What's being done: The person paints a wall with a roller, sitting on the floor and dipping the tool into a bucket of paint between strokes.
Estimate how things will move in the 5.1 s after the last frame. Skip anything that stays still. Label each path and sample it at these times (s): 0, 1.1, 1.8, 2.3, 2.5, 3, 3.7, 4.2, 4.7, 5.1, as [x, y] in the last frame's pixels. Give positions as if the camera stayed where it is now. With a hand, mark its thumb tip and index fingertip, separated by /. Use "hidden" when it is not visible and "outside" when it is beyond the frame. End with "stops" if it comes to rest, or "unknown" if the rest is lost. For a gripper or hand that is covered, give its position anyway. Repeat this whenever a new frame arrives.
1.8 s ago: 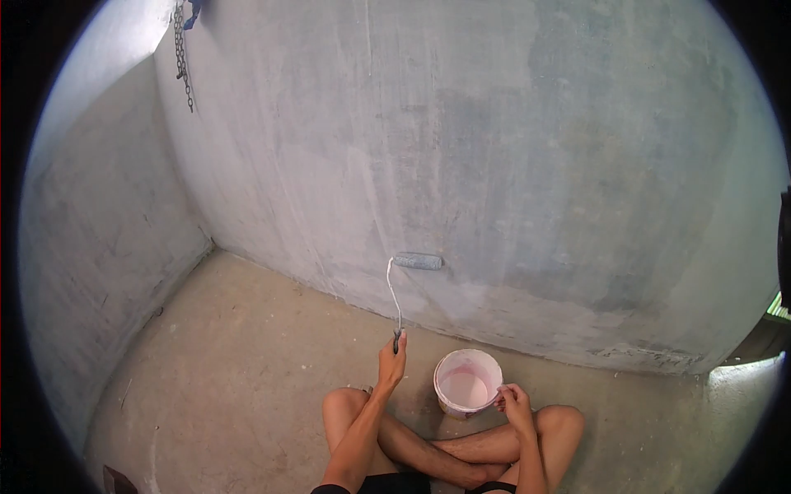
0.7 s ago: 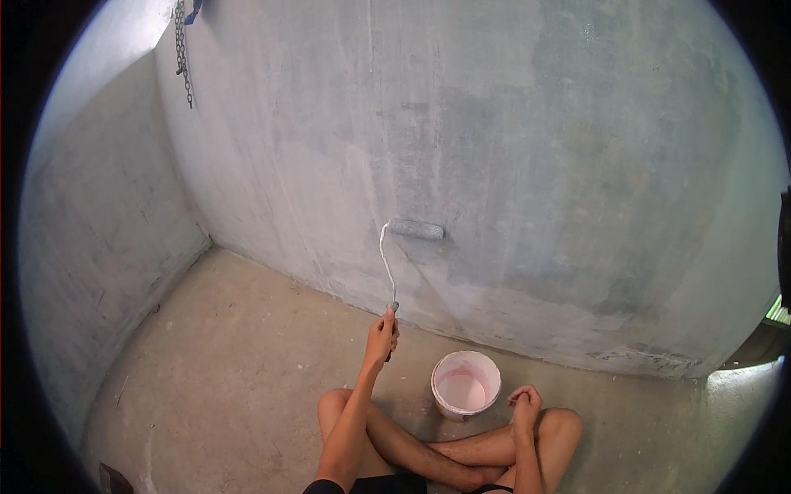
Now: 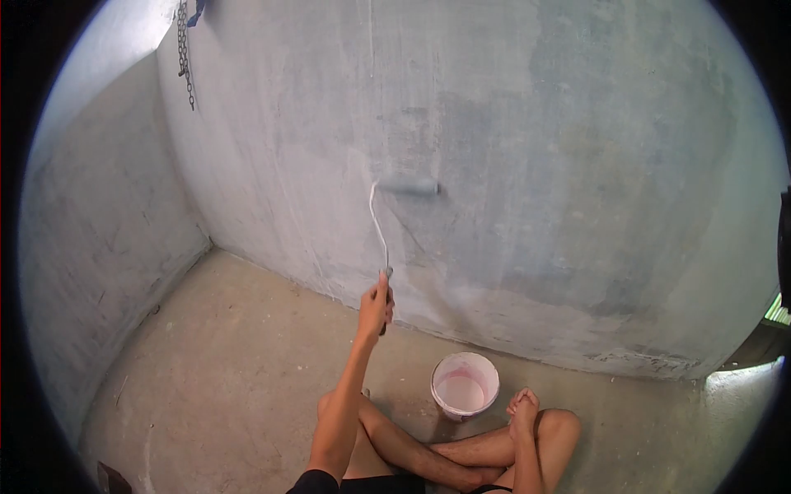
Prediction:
paint roller: [381, 237] [384, 205] [389, 186] [396, 225] [389, 180] [396, 197] [384, 180] [381, 158] [389, 221] [376, 160]
left hand: [383, 276]/[389, 300] [382, 253]/[383, 281] [394, 234]/[401, 262] [401, 269]/[407, 294] [394, 229]/[399, 258] [404, 242]/[411, 270] [386, 227]/[392, 257] [383, 204]/[392, 239] [395, 264]/[401, 294] [380, 206]/[389, 242]
right hand: [520, 398]/[521, 400] [510, 396]/[507, 396] stops

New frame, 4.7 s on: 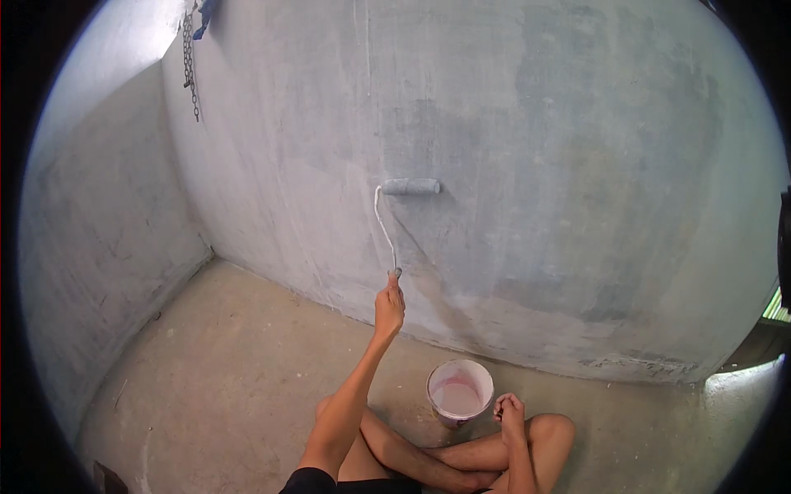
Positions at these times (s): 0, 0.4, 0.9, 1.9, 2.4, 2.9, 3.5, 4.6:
paint roller: [386, 232] [372, 174] [392, 280] [392, 312] [393, 304] [396, 320] [424, 351] [493, 417]
left hand: [391, 272]/[397, 302] [376, 218]/[385, 252] [397, 320]/[403, 339] [390, 346]/[391, 355] [391, 341]/[392, 355] [395, 356]/[396, 373] [423, 390]/[428, 412] [306, 483]/[308, 484]

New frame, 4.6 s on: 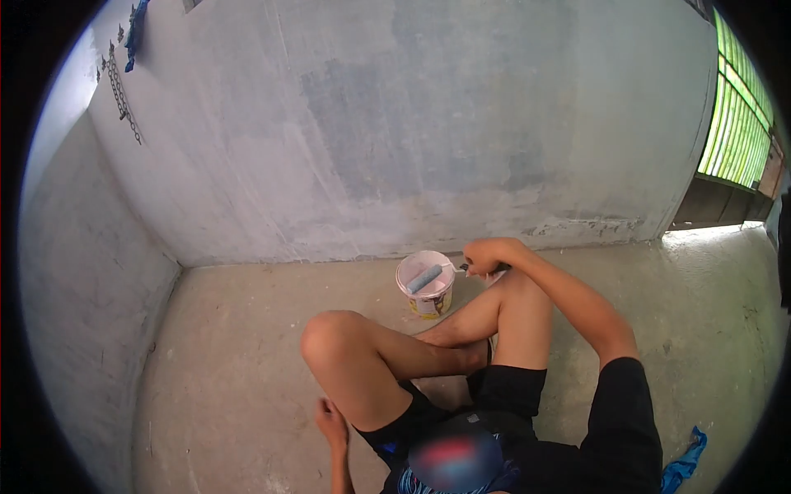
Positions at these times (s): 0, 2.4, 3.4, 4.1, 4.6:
paint roller: [452, 270] hidden [407, 58] [410, 61] [390, 5]

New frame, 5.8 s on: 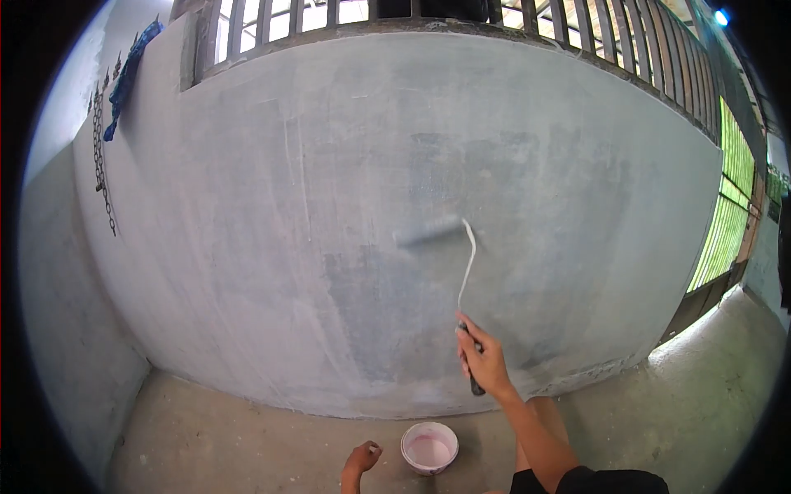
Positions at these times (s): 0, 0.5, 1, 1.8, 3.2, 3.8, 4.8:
paint roller: [468, 270] [444, 276] [427, 198] [417, 216] [388, 249] [370, 273] [374, 212]
right hand: [459, 334]/[456, 315] [427, 335]/[425, 317] [414, 270]/[410, 250] [418, 287]/[415, 273] [378, 315]/[382, 343] [348, 326]/[347, 356] [362, 277]/[363, 308]

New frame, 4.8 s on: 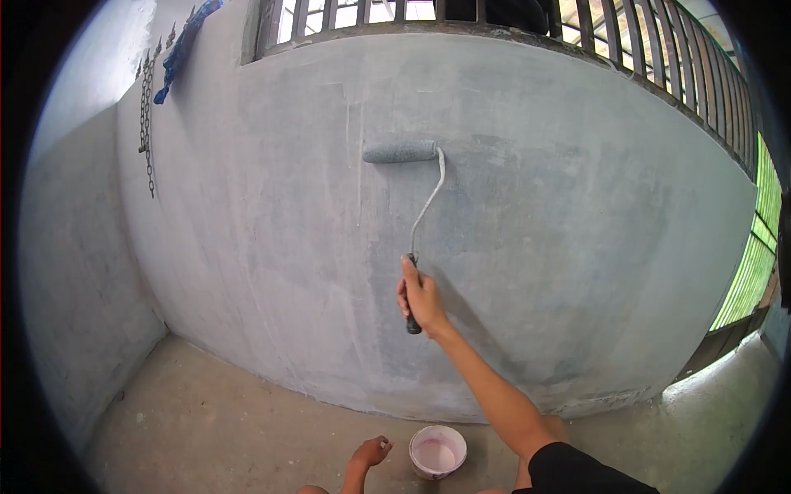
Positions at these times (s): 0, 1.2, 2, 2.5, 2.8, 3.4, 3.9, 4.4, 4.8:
paint roller: [428, 205] [401, 302] [391, 334] [384, 335] [388, 356] [391, 380] [383, 360] [378, 364] [387, 403]
right hand: [408, 266]/[403, 298] [379, 346]/[380, 371] [374, 374]/[377, 395] [370, 373]/[374, 397] [372, 394]/[374, 417] [374, 413]/[377, 432] [366, 400]/[369, 421] [358, 403]/[358, 425] [369, 432]/[370, 452]

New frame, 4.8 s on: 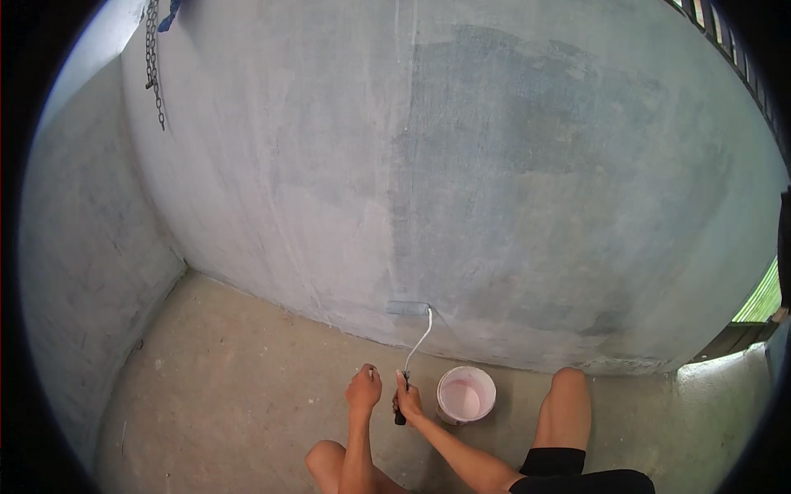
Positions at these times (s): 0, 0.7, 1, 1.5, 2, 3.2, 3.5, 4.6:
paint roller: [420, 340] [456, 348] [460, 341] [493, 352] [493, 417] [487, 400] [486, 402] [461, 378]
small white paint bucket: [466, 395] [466, 395] [466, 395] [466, 395] [470, 394] [469, 395] [469, 395] [421, 391]
left hand: [376, 373]/[373, 369] [398, 369]/[394, 367] [404, 370]/[398, 367] [421, 380]/[415, 377] [443, 388]/[434, 384] [441, 397]/[432, 387] [442, 397]/[432, 388] [391, 393]/[385, 387]
right hand: [398, 373]/[398, 395] [445, 355]/[444, 368] [444, 355]/[441, 367] [499, 399]/[505, 417] [511, 447]/[517, 448] [508, 409]/[504, 406] [509, 409]/[507, 406] [499, 407]/[501, 400]

